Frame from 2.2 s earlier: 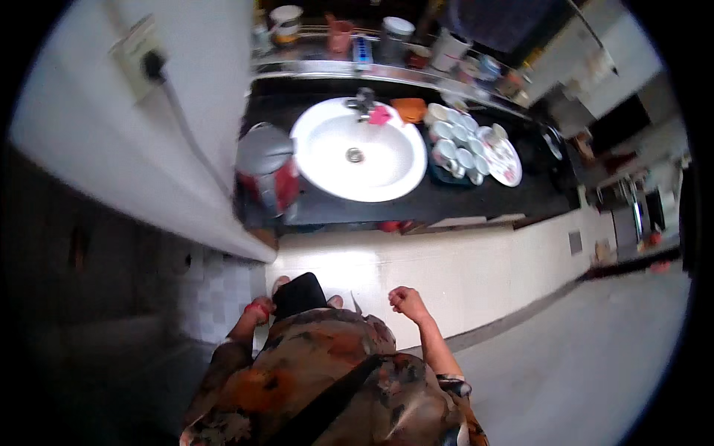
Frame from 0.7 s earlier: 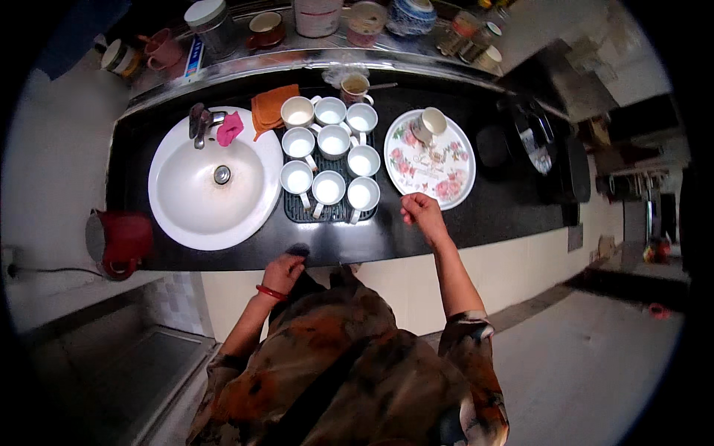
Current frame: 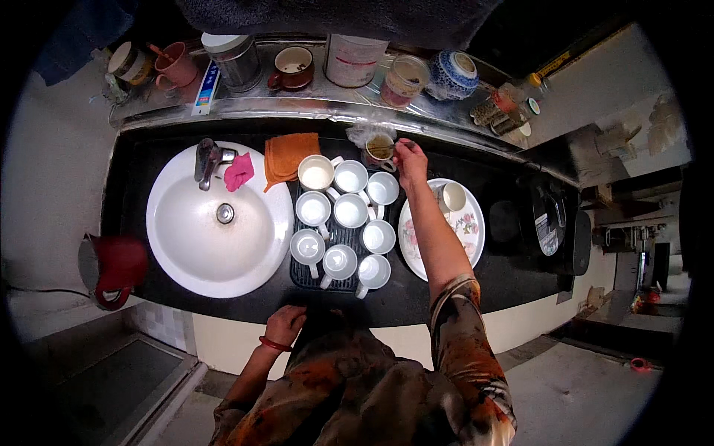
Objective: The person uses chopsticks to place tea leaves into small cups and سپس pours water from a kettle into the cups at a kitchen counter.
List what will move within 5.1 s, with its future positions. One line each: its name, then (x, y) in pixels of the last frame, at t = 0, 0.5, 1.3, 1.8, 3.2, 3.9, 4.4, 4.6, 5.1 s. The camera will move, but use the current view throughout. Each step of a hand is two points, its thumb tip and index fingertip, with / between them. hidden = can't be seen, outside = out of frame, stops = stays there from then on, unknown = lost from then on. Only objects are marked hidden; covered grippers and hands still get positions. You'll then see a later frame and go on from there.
pair of metal chopsticks: (390, 147) (396, 143) (410, 149) (409, 157) (390, 175) (367, 180) (353, 173) (354, 173) (364, 182)
large clump of wet tea leaves: hidden hidden (378, 147) (370, 151) (342, 182) (327, 183) (314, 182) (314, 182) (301, 196)
left hand: (304, 317)/(303, 311) (299, 304)/(299, 297) (322, 297)/(322, 290) (337, 203)/(345, 202) (338, 181)/(339, 175) (319, 183)/(325, 175) (310, 188)/(313, 181) (309, 188)/(313, 180) (298, 199)/(303, 189)
right hand: (399, 144)/(401, 141) (407, 138)/(403, 141) (426, 141)/(418, 148) (425, 151)/(416, 157) (419, 171)/(407, 176) (397, 175)/(385, 181) (382, 165)/(370, 171) (385, 165)/(372, 172) (396, 178)/(382, 182)

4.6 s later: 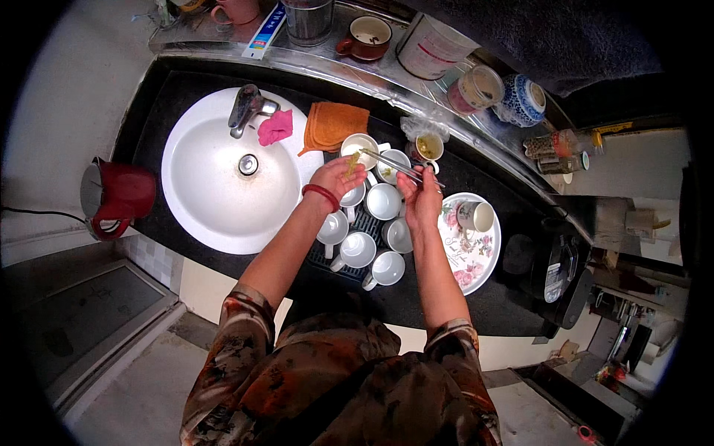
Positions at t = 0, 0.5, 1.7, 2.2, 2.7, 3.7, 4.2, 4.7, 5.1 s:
pair of metal chopsticks: (402, 168) (409, 181) (395, 212) (394, 212) (396, 210) (397, 218) (415, 225) (423, 222) (420, 222)
large clump of wet tea leaves: (354, 162) (337, 172) (351, 195) (350, 195) (343, 194) (355, 198) (374, 204) (371, 206) (384, 201)
left hand: (347, 166)/(352, 159) (333, 174)/(340, 165) (340, 198)/(343, 191) (343, 200)/(339, 188) (337, 197)/(334, 187) (351, 200)/(351, 189) (371, 208)/(371, 197) (369, 206)/(369, 197) (379, 205)/(379, 201)
right hand: (431, 168)/(416, 170) (438, 183)/(422, 183) (426, 212)/(411, 214) (425, 212)/(410, 214) (430, 211)/(414, 211) (431, 221)/(415, 220) (443, 229)/(428, 228) stops

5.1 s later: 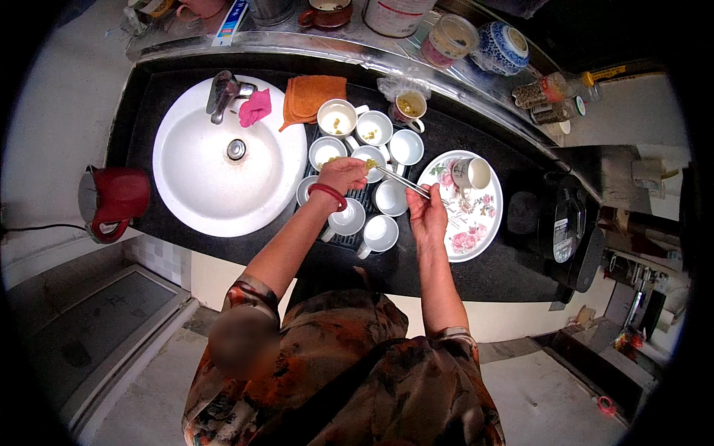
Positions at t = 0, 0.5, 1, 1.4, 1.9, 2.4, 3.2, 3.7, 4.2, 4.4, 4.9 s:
pair of metal chopsticks: (408, 182) (413, 179) (412, 179) (442, 186) (426, 159) stops
white mug with pink flower print: (370, 161) (370, 161) (370, 161) (370, 161) (370, 161) (368, 164) (341, 173) (246, 180) (204, 180) (193, 182) (186, 194)
large clump of wet tea leaves: (369, 165) (359, 162) (367, 161) (380, 133) (355, 161) (316, 186) (291, 203) (251, 227) (229, 237) (228, 241) (229, 244)
left hand: (365, 170)/(365, 166) (355, 166)/(354, 164) (359, 162)/(357, 159) (373, 136)/(373, 134) (348, 160)/(349, 158) (307, 189)/(310, 187) (284, 206)/(287, 201) (245, 231)/(248, 227) (225, 242)/(229, 237) stops
right hand: (439, 186)/(424, 188) (443, 186)/(427, 187) (439, 183)/(426, 183) (469, 199)/(456, 196) (438, 161)/(433, 160) (374, 186)/(379, 180) (363, 203)/(353, 188) (273, 200)/(269, 187) (219, 196)/(220, 195) (208, 199)/(206, 199) (202, 209)/(203, 210)

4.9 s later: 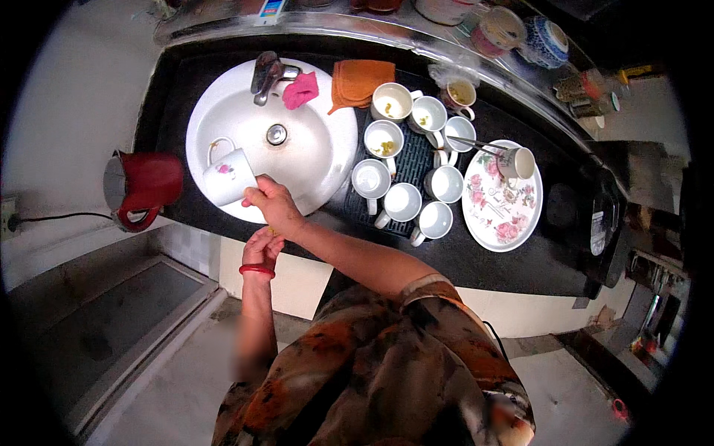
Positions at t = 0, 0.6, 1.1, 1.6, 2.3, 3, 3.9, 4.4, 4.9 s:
pair of metal chopsticks: (477, 145) (477, 145) (477, 145) (477, 145) (477, 143) (482, 146) (413, 137) (409, 134) (412, 128)
white mug with pink flower print: (230, 177) (418, 160) (422, 163) (417, 152) stops
large clump of wet tea leaves: (272, 232) (305, 209) (313, 208) (338, 196) (412, 152) hidden hidden hidden hidden
left hand: (268, 232)/(270, 227) (298, 213)/(300, 208) (306, 212)/(308, 208) (333, 198)/(334, 194) (401, 154)/(402, 150) (442, 189)/(453, 180) (445, 203)/(448, 198) (419, 210)/(422, 206) (407, 212)/(409, 209)
right hand: (248, 193)/(249, 194) (414, 188)/(420, 181) (413, 182)/(419, 182) (412, 177)/(414, 169) (483, 156)/(484, 148) (492, 142)/(486, 140) (429, 132)/(428, 133) (424, 127)/(424, 129) (424, 124)/(423, 127)

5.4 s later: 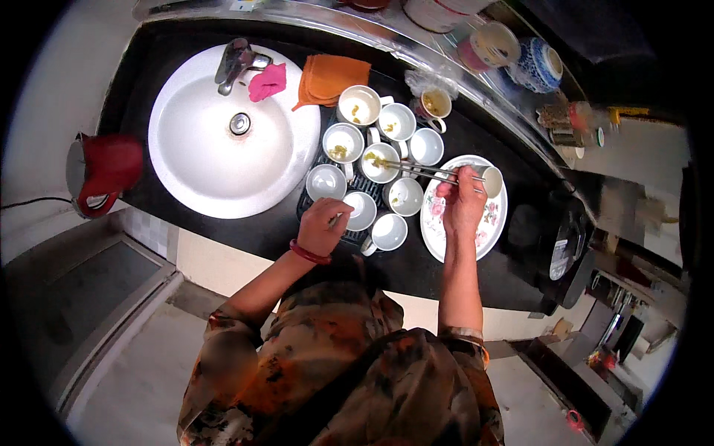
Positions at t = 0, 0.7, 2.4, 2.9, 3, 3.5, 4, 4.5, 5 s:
pair of metal chopsticks: (430, 171) (442, 213) (460, 114) (450, 112) (458, 114) (475, 125) (473, 160) (466, 179) (464, 169)
small clump of wet tea leaves: hidden hidden hidden hidden hidden (435, 108) (428, 139) (422, 147) (417, 146)
left hand: (346, 215)/(348, 211) (333, 213)/(336, 208) (348, 201)/(351, 196) (348, 206)/(350, 202) (348, 205)/(350, 201) (353, 201)/(356, 195) (404, 160)/(404, 159) (420, 149)/(414, 144) (397, 132)/(395, 127)
right hand: (468, 168)/(457, 171) (465, 212)/(457, 211) (474, 114)/(468, 115) (465, 108)/(458, 111) (475, 112)/(466, 115) (503, 132)/(490, 133) (497, 169)/(484, 170) (471, 194)/(468, 188) (484, 178)/(473, 175)

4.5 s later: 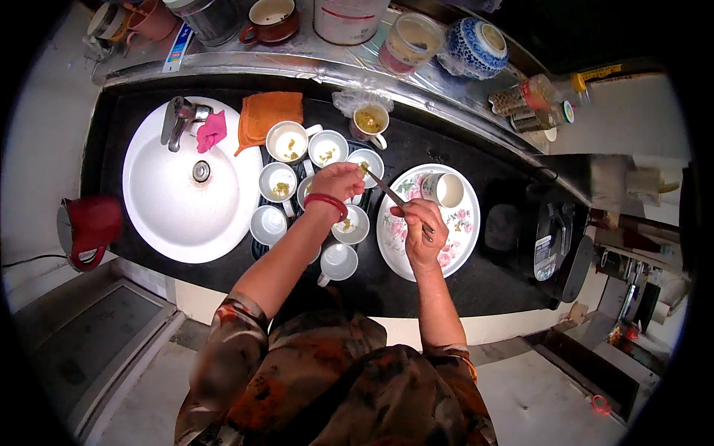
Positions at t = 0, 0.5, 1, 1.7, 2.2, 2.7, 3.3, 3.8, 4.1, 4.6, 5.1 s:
pair of metal chopsticks: (397, 200) (404, 186) (410, 183) (385, 125) (410, 131) (396, 169) (324, 234) (302, 242) (308, 235) (312, 229) (332, 243)
clump of wet tea leaves: hidden hidden hidden hidden (367, 119) (341, 158) (274, 233) (262, 236) (260, 233) (264, 228) (288, 236)
left hand: (359, 172)/(355, 167) (332, 159)/(330, 154) (320, 157)/(321, 151) (311, 204)/(312, 198) (308, 209)/(311, 204) (290, 200)/(294, 193) (267, 239)/(266, 227) (264, 236)/(264, 229) (261, 233)/(262, 227) (260, 233)/(260, 226) (280, 239)/(280, 232)
right hand: (410, 214)/(408, 207) (432, 190)/(421, 189) (442, 187)/(429, 186) (400, 110)/(393, 119) (440, 127)/(426, 133) (437, 165)/(421, 170) (352, 222)/(342, 228) (329, 231)/(322, 237) (337, 227)/(328, 232) (337, 223)/(330, 224) (374, 235)/(362, 237)

